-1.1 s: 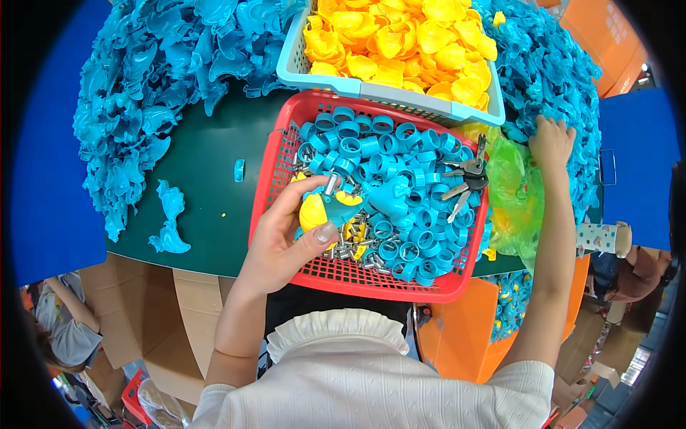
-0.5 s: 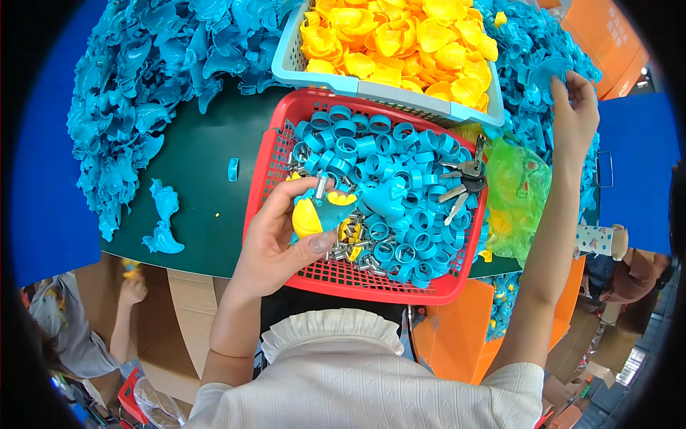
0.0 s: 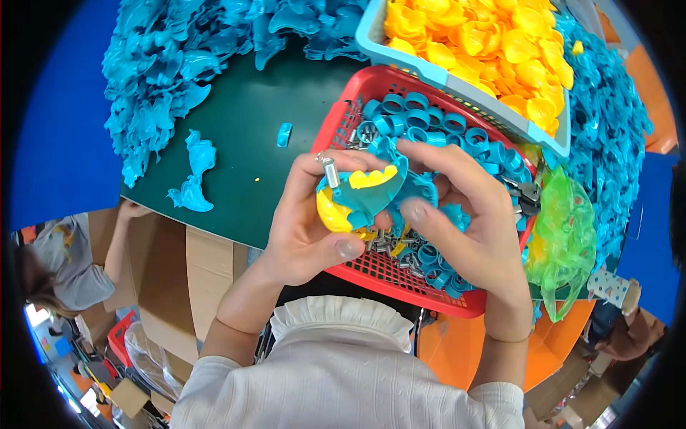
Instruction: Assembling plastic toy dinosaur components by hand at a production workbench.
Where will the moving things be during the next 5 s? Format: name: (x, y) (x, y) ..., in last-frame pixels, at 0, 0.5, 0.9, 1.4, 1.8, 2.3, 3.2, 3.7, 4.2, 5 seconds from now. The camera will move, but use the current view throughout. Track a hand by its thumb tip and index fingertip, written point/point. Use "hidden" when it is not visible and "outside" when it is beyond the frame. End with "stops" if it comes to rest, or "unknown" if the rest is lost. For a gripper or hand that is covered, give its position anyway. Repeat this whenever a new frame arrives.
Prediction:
blue and yellow dinosaur body with metal pin: (359, 195) (356, 186) (370, 188) (375, 198) (378, 198) (386, 199) (388, 198) (395, 198) (395, 197) (388, 181)
blue dinosaur shell half: (415, 193) (412, 188) (404, 180) (413, 188) (413, 189) (415, 188) (414, 184) (421, 199) (410, 211) (396, 193)
left hand: (361, 250)/(353, 161) (359, 232)/(354, 150) (391, 235)/(364, 138) (392, 246)/(380, 156) (393, 253)/(378, 156) (399, 249)/(391, 164) (400, 245)/(391, 159) (410, 269)/(401, 155) (410, 245)/(388, 167) (383, 222)/(364, 155)
right hand: (420, 208)/(413, 154) (436, 193)/(405, 147) (397, 231)/(413, 134) (410, 237)/(408, 144) (411, 230)/(408, 145) (408, 236)/(409, 151) (409, 241)/(410, 148) (391, 257)/(416, 138) (410, 227)/(420, 161) (404, 228)/(419, 161)

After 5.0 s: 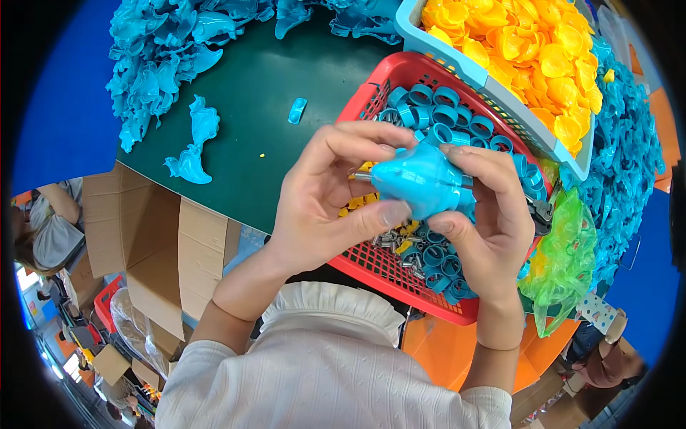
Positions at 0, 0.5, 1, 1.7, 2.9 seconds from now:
blue and yellow dinosaur body with metal pin: (416, 177) (399, 202) (387, 181) (369, 169) (375, 176)
blue dinosaur shell half: (422, 192) (404, 215) (389, 164) (369, 150) (376, 158)
left hand: (405, 221)/(395, 146) (409, 245)/(419, 172) (360, 139)/(383, 137) (326, 133)/(367, 126) (376, 163)/(380, 138)
right hand: (424, 230)/(450, 161) (433, 237)/(448, 189) (412, 216)/(412, 204) (424, 196)/(426, 184) (408, 215)/(425, 144)

